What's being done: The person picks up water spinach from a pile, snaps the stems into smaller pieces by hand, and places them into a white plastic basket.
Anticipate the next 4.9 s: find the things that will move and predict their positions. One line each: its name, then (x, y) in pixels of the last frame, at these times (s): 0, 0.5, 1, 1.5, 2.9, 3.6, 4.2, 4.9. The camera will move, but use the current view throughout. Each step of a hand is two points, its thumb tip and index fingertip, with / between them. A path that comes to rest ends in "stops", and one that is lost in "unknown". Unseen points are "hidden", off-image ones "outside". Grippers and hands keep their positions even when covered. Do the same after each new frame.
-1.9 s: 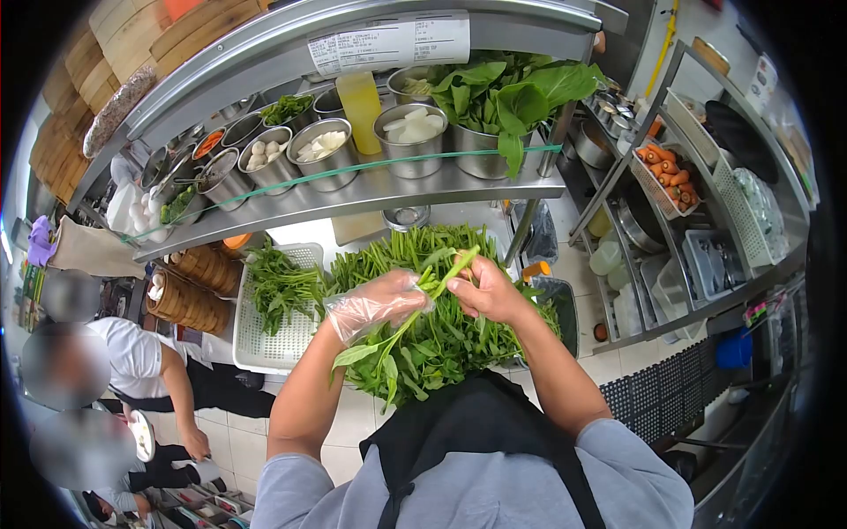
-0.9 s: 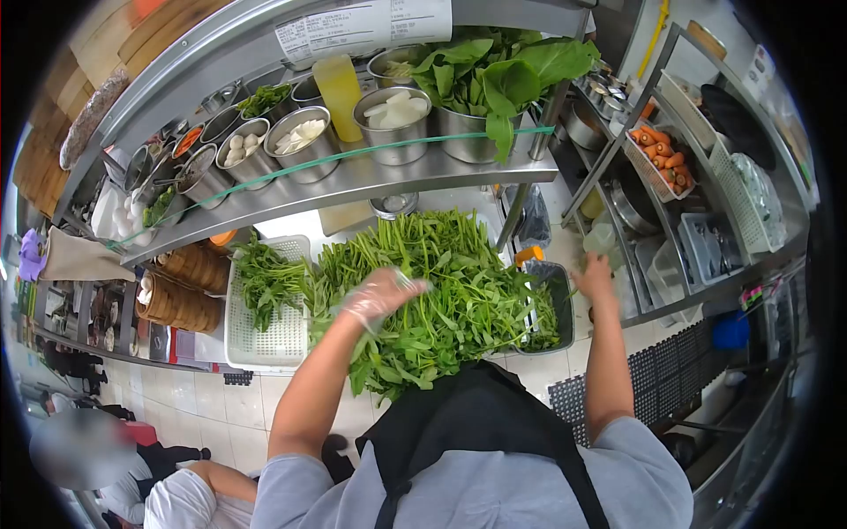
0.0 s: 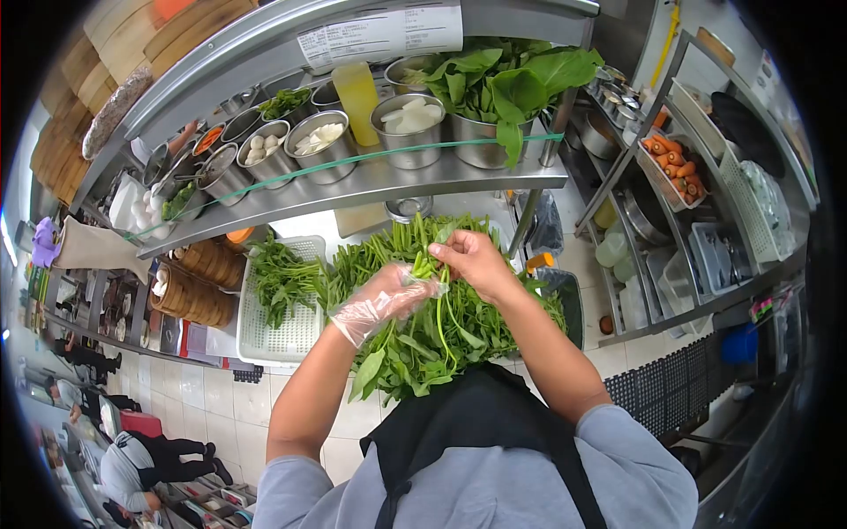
bunch of trimmed water spinach: (404, 302) (406, 297) (403, 324) (328, 288) (336, 293) (412, 331) (393, 342) (390, 346)
leafy water spinach stalk: (441, 302) (440, 284) (459, 276) (464, 249) (611, 244) hidden hidden hidden
long water spinach stalk: hidden hidden hidden hidden hidden hidden (438, 279) (456, 240)
left hand: (437, 285)/(426, 294) (428, 284)/(423, 285) (443, 306)/(427, 301) (368, 252)/(364, 249) (345, 218)/(341, 231) (422, 305)/(413, 296) (434, 330)/(416, 308) (415, 323)/(404, 313)
right hand: (431, 244)/(439, 252) (442, 260)/(446, 264) (470, 261)/(471, 263) (514, 203)/(509, 211) (609, 249)/(615, 237) (448, 246)/(460, 273) (444, 252)/(444, 252) (447, 255)/(446, 264)

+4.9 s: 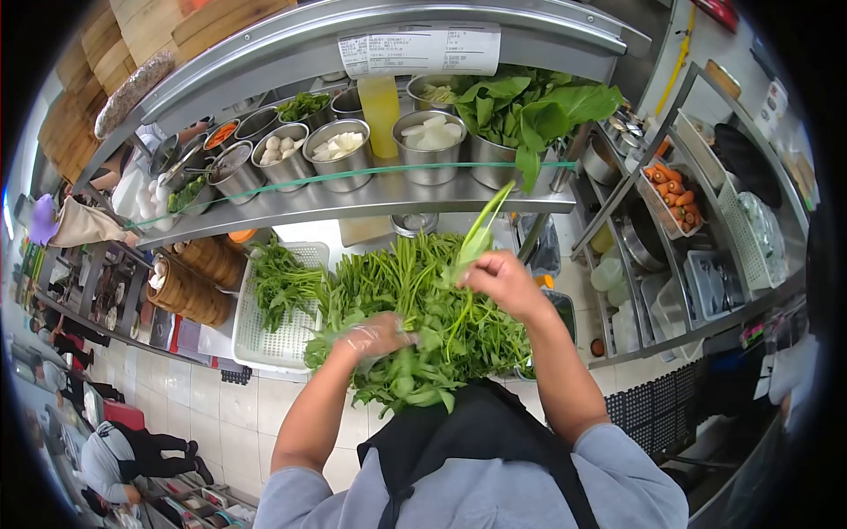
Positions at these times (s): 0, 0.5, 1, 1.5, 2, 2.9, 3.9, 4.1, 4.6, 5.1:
bunch of trimmed water spinach: (390, 357) (345, 322) (406, 322) (390, 311) (400, 310) (188, 303) (279, 307) stops
long water spinach stalk: (470, 258) (481, 258) (464, 249) (475, 249) (456, 264) (592, 261) hidden hidden hidden hidden
left hand: (419, 336)/(408, 326) (373, 303)/(372, 297) (448, 307)/(435, 291) (448, 311)/(438, 304) (447, 286)/(438, 287) (215, 274)/(207, 267) (203, 270)/(192, 255) (96, 436)/(62, 434) unknown
right hand: (461, 272)/(458, 280) (489, 235)/(482, 235) (462, 261)/(452, 248) (473, 255)/(468, 248) (452, 269)/(451, 259) (588, 260)/(594, 249) (752, 291)/(760, 247) unknown

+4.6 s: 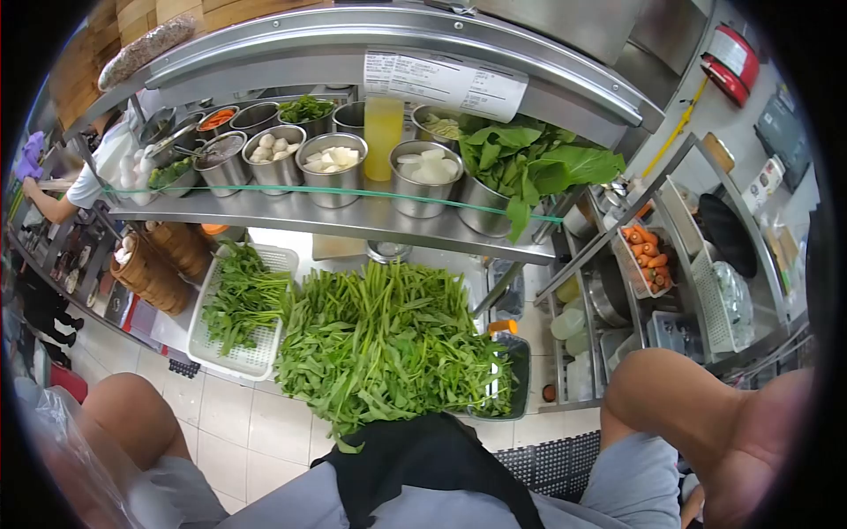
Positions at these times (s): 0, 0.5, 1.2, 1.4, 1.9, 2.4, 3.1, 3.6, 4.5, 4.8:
leafy water spinach sprig: hidden hidden hidden hidden (422, 322) (429, 310) (404, 305) (409, 288) (385, 314) (369, 309)

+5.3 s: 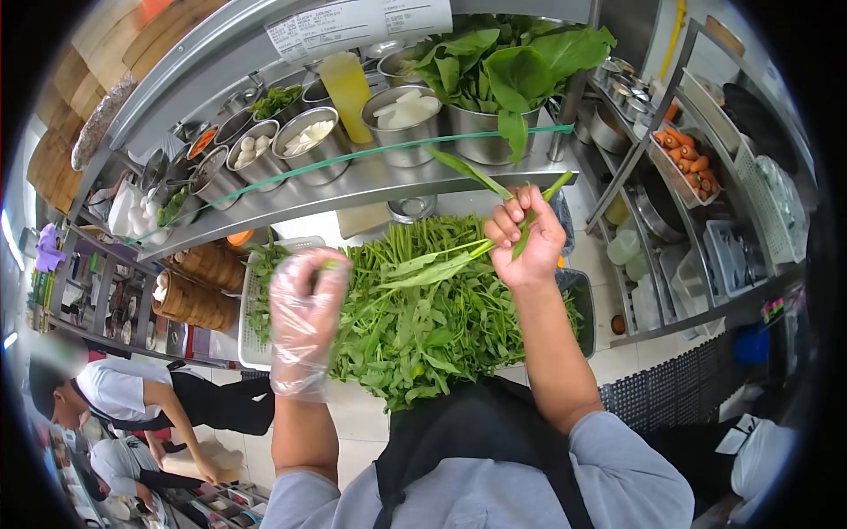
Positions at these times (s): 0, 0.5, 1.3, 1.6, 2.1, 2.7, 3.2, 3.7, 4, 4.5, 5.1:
leafy water spinach sprig: (328, 284) (416, 294) (382, 297) (375, 289) (347, 274) (385, 279) (376, 289) (392, 281) (372, 307) (274, 282) hidden
thick-stemmed water spinach stalk: (483, 247) (485, 256) (453, 249) (447, 257) (445, 244) (433, 234) (433, 250) (456, 238) (493, 232) (498, 249) (447, 332)
left hand: (341, 259)/(341, 265) (454, 277)/(449, 281) (439, 270)/(428, 280) (433, 271)/(422, 279) (406, 250)/(391, 255) (435, 252)/(434, 261) (427, 267)/(419, 278) (440, 256)/(437, 271) (351, 219)/(362, 239) (284, 287)/(279, 269) (418, 342)/(413, 336)
right hand: (537, 188)/(529, 202) (490, 208)/(485, 215) (448, 256)/(448, 235) (445, 264)/(443, 242) (453, 238)/(454, 226) (438, 201)/(431, 215) (482, 180)/(475, 207) (458, 211)/(459, 223) (460, 240)/(459, 242) (511, 267)/(513, 290) (449, 333)/(462, 332)

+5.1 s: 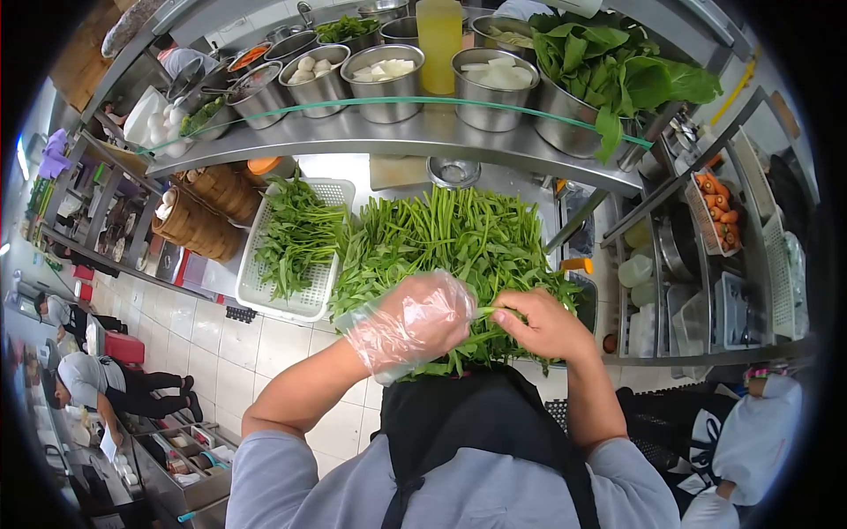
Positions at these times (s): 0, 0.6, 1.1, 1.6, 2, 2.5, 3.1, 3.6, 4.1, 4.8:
thick-stemmed water spinach stalk: (492, 311) (529, 247) (620, 230) (660, 290) hidden hidden hidden hidden hidden hidden
slender water spinach stalk: hidden hidden hidden hidden hidden hidden (460, 246) (474, 245) (486, 255) (467, 264)
left hand: (459, 315)/(457, 307) (71, 412)/(60, 386) unknown
right hand: (495, 313)/(504, 314) (531, 252)/(527, 256) (634, 222)/(619, 232) (655, 288)/(657, 289) (593, 305)/(600, 294) (603, 255)/(603, 254) (509, 196)/(493, 202) (494, 219)/(491, 218) (527, 255)/(527, 248) (538, 254)/(528, 245)

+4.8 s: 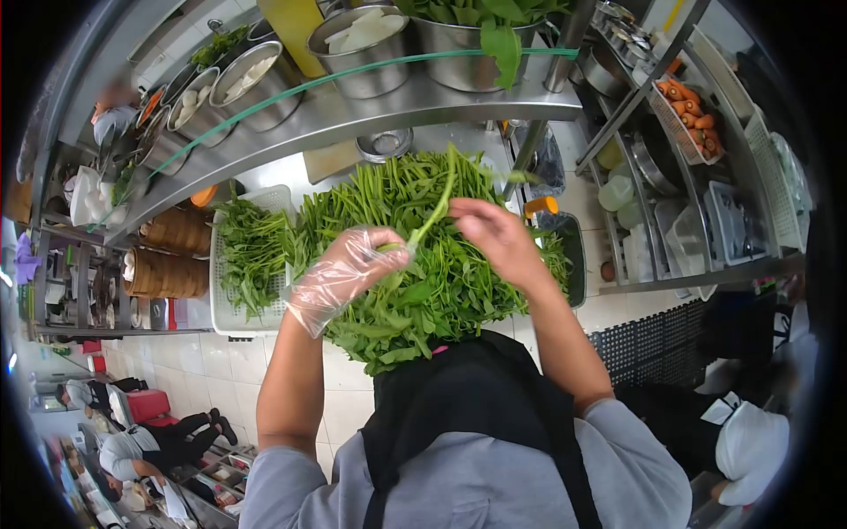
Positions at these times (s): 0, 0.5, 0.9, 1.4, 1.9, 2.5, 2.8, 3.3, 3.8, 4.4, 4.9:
slender water spinach stalk: (384, 251) (317, 265) (356, 277) (348, 293) (374, 262) hidden hidden hidden hidden hidden hidden
long water spinach stalk: (430, 222) (420, 220) (413, 235) (412, 256) (410, 247) hidden hidden hidden hidden hidden hidden
small water spinach sprig: hidden hidden hidden hidden hidden hidden hidden (350, 217) (293, 286) (298, 252) (269, 396)
left hand: (409, 252)/(400, 261) (351, 248)/(348, 250) (392, 265)/(382, 272) (377, 292)/(367, 292) (394, 251)/(395, 250) (309, 209)/(311, 210) (367, 204)/(354, 198) (344, 224)/(345, 214) (332, 259)/(332, 251) (317, 235)/(321, 236) (299, 403)/(314, 391)
right hand: (466, 217)/(457, 208) (436, 182)/(425, 195) (402, 235)/(394, 244) (468, 184)/(445, 187) (429, 217)/(417, 232) (574, 232)/(582, 221) (491, 198)/(490, 186) (354, 197)/(352, 198) (355, 254)/(356, 251) (380, 256)/(385, 256) (397, 261)/(398, 260)

